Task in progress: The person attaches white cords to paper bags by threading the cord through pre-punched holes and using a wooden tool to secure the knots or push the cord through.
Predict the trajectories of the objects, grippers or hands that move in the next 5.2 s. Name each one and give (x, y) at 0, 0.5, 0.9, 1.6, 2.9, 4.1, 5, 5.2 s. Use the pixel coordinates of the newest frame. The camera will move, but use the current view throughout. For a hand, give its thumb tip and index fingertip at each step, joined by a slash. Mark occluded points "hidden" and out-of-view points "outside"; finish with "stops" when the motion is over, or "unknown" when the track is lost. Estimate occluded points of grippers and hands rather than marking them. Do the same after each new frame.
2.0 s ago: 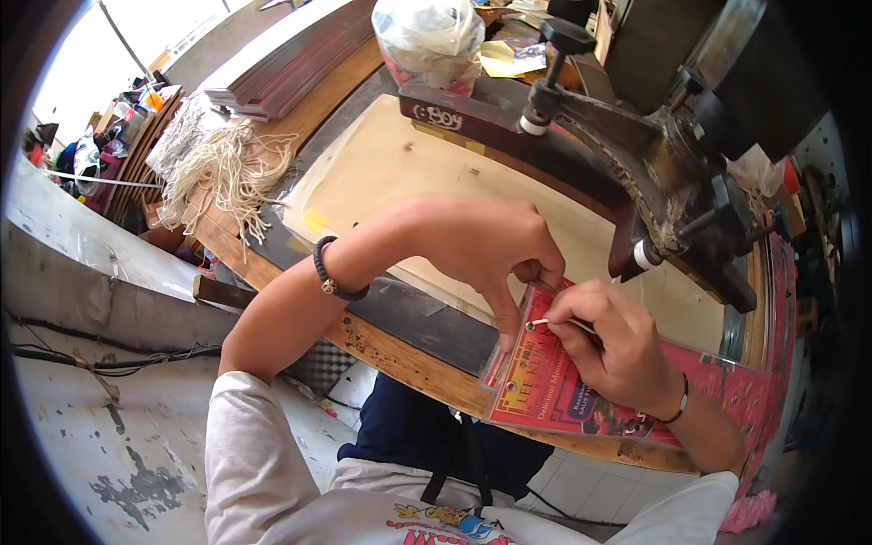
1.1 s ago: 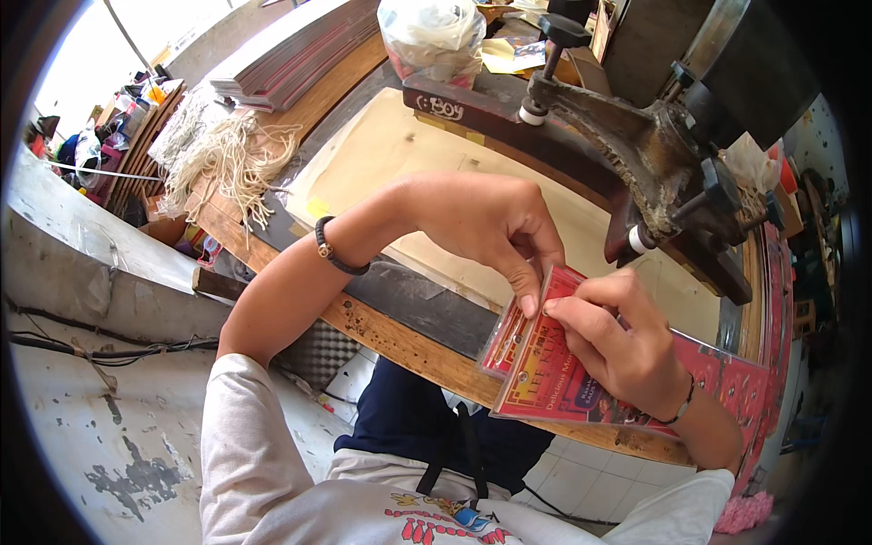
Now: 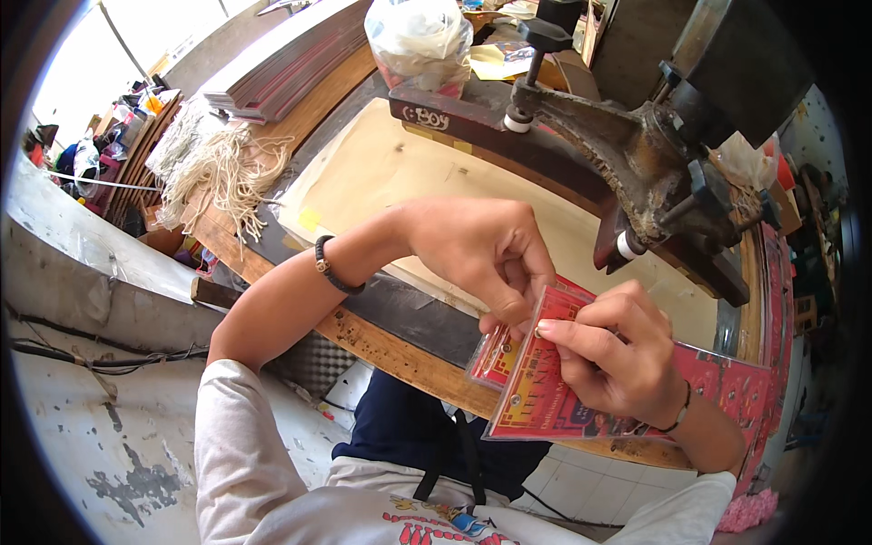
red printed laminated bag: (572, 402) (572, 406) (565, 392) (568, 382) (568, 382) (587, 396) (576, 384) (572, 385)
white cord: (540, 328) (561, 337) (528, 319) (576, 281) stops
wooden-handled awl: (487, 245) (467, 228) (452, 215) (423, 272) (604, 334) (608, 353) (603, 327) (593, 326)
left hand: (514, 326)/(520, 324) (509, 323)/(514, 317) (458, 242)/(467, 212) (454, 250)/(461, 227) (562, 225)/(550, 210) (544, 260)/(543, 255) (517, 286)/(543, 265) (490, 319)/(533, 298)
right hand: (566, 346)/(545, 326) (556, 338)/(557, 314) (534, 343)/(537, 310) (554, 346)/(577, 311) (545, 362)/(561, 317) (578, 388)/(575, 336) (574, 363)/(566, 335) (567, 359)/(562, 328)

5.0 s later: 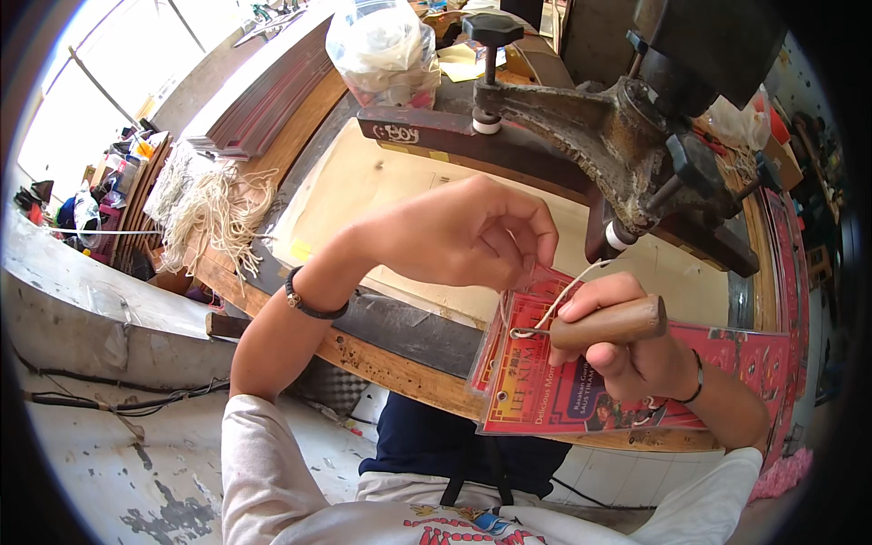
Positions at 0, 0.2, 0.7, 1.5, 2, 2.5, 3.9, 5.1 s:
red printed laminated bag: (579, 386) (575, 386) (571, 395) (597, 326) (602, 336) (609, 340) (605, 343) (608, 351)
wooden-handled awl: (599, 326) (589, 325) (577, 350) (594, 394) (575, 426) (571, 451) (590, 446) (568, 462)
left hand: (508, 292)/(533, 267) (484, 329)/(524, 303) (497, 318)/(513, 303) (502, 318)/(528, 281) (502, 341)/(545, 291) (508, 347)/(546, 294) (528, 367)/(557, 297) (513, 356)/(533, 297)
right hand: (570, 368)/(560, 339) (564, 363)/(556, 332) (545, 390)/(543, 346) (552, 439)/(546, 392) (529, 456)/(529, 405) (528, 473)/(524, 420) (554, 492)/(545, 426) (529, 495)/(531, 435)

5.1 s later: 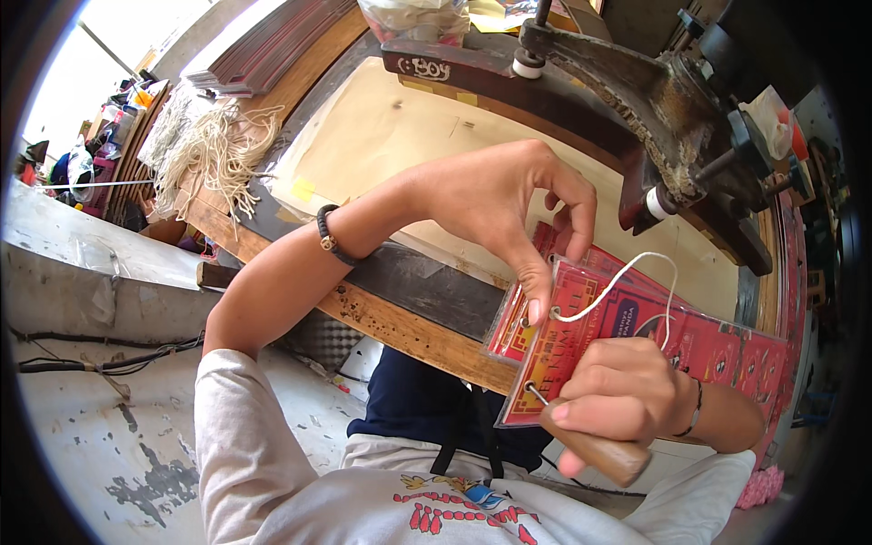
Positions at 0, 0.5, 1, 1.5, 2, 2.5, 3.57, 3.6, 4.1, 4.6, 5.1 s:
red printed laminated bag: (634, 324) (630, 318) (626, 314) (592, 365) (596, 359) (589, 356) (607, 310) (602, 302) (592, 306) (585, 335) (591, 284)
white cord: (635, 259) (635, 259) (635, 259) (635, 259) (635, 259) (635, 259) (621, 210) (619, 203) (566, 254) (557, 261) (568, 251)
wooden-handled awl: (589, 440) (599, 420) (582, 414) (610, 253) (562, 186) stops
left hand: (536, 320)/(560, 257) (524, 320)/(553, 256) (525, 320)/(552, 254) (522, 309)/(516, 238) (525, 306)/(529, 237) (535, 307)/(560, 256) (507, 246)/(526, 230) (505, 253)/(524, 237) (485, 236)/(504, 217) (460, 181)/(464, 156) (469, 181)/(485, 168)
right hand: (543, 474)/(558, 409) (547, 460)/(557, 390) (541, 445)/(546, 382) (587, 287)/(602, 219) (592, 284)/(606, 251) (593, 316)/(605, 306) (626, 373)/(610, 351) (622, 371)/(606, 347) (580, 368)/(581, 350) (624, 417)/(594, 383) (548, 353)/(557, 333)

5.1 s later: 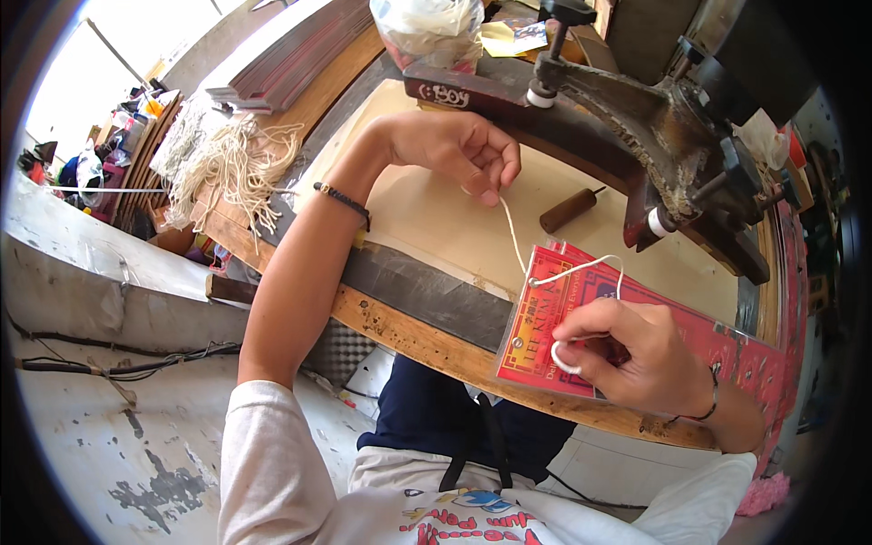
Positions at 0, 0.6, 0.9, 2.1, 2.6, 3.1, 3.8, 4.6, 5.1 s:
red printed laminated bag: (599, 297) (608, 293) (595, 289) (591, 280) (600, 288) (603, 289) (603, 289) (596, 278) (579, 317)
white cord: (579, 267) (582, 259) (581, 251) (563, 251) (580, 259) (578, 257) (582, 249) (575, 240) (560, 248)
left hand: (485, 202)/(500, 190) (495, 250)/(512, 236) (518, 262)/(539, 230) (535, 260)/(515, 243) (485, 325)/(493, 324) (500, 334)/(495, 341) (508, 323)/(516, 327) (492, 293)/(484, 302) (468, 266)/(455, 268)
right hand: (560, 361)/(568, 343) (545, 346)/(554, 331) (556, 347)/(565, 329) (539, 344)/(536, 322) (527, 383)/(528, 338) (532, 376)/(520, 333) (536, 364)/(527, 324) (531, 355)/(516, 332) (527, 355)/(518, 323)

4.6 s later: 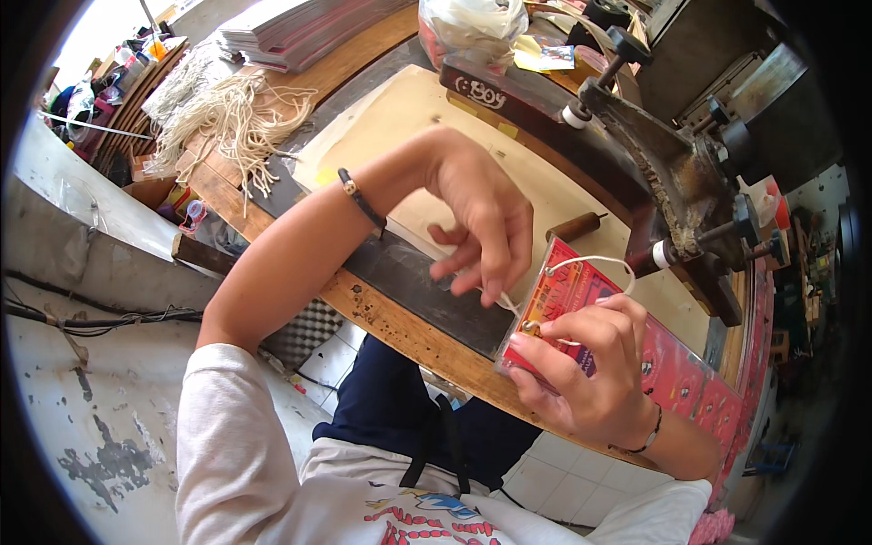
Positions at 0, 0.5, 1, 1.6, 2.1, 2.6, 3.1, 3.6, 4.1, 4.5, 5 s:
red printed laminated bag: (599, 297) (578, 331) (573, 290) (573, 285) (581, 340) (612, 330) (652, 340) (658, 341) (658, 338) (659, 342) (589, 342)
white cord: (593, 259) (571, 262) (508, 303) (485, 336) (551, 316) (541, 230) (539, 220) (534, 209) (532, 195) (557, 279) (563, 306)
left hand: (494, 298)/(482, 305) (472, 267)/(454, 266) (477, 311)/(459, 308) (468, 325)/(460, 325) (544, 298)/(541, 305) (513, 116)/(505, 130) (504, 90)/(502, 101) (494, 65)/(490, 86) (505, 43)/(498, 69) (557, 262)/(541, 256) (558, 285)/(571, 282)
right hand: (524, 364)/(520, 339) (520, 363)/(522, 330) (515, 367)/(524, 316) (513, 370)/(528, 319) (530, 352)/(550, 298) (575, 320)/(600, 286) (557, 305)/(573, 260) (565, 302)/(576, 260) (556, 311)/(575, 261) (552, 327)/(585, 270) (580, 290)/(595, 277)

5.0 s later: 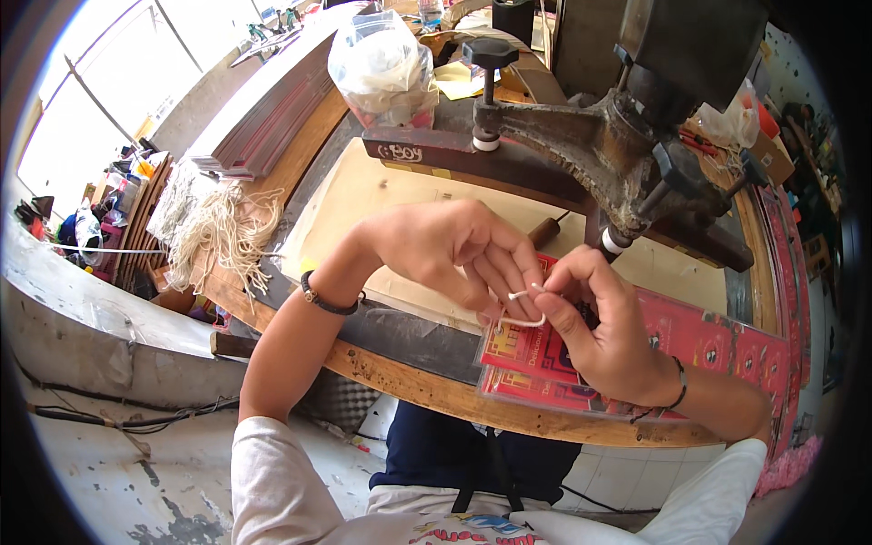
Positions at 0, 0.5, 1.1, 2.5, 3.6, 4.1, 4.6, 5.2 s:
white cord: (525, 323) (519, 312) (515, 304) (508, 328) (516, 279) (507, 273) (513, 295) (501, 297)
left hand: (512, 306)/(529, 298) (510, 277)/(527, 267) (527, 291)/(530, 282) (522, 327)/(531, 309) (519, 272)/(521, 275) (478, 259)/(484, 260) (529, 297)/(547, 262) (484, 307)/(488, 297)
right hand: (537, 303)/(550, 286) (547, 294)/(553, 277) (548, 291)/(556, 277) (532, 314)/(522, 295) (542, 287)/(537, 266) (535, 288)/(533, 282) (537, 291)/(533, 276) (525, 302)/(528, 288)

